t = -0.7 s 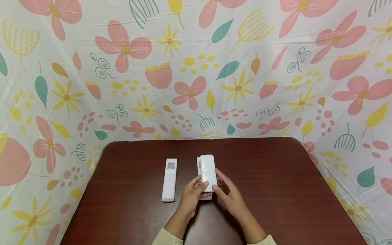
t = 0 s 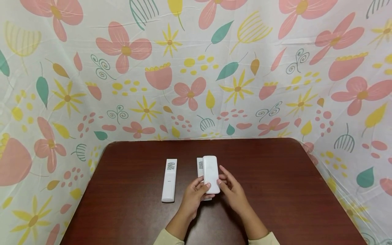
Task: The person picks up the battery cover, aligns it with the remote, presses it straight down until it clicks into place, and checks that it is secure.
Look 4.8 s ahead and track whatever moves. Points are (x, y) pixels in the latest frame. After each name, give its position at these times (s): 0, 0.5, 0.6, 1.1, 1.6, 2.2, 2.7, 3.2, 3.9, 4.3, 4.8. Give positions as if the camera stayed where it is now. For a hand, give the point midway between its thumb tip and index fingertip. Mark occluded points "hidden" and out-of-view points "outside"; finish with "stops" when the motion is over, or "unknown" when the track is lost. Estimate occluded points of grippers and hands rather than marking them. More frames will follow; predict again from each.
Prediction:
short white rounded remote control: (211, 174) (214, 175) (214, 176) (217, 175) (222, 175) (226, 174) (230, 174) stops
left hand: (216, 180) (219, 182) (219, 182) (218, 183) (221, 184) (225, 186) (229, 189) (231, 191) (236, 195) stops
right hand: (225, 174) (226, 173) (226, 173) (229, 173) (234, 172) (238, 172) (241, 171) stops

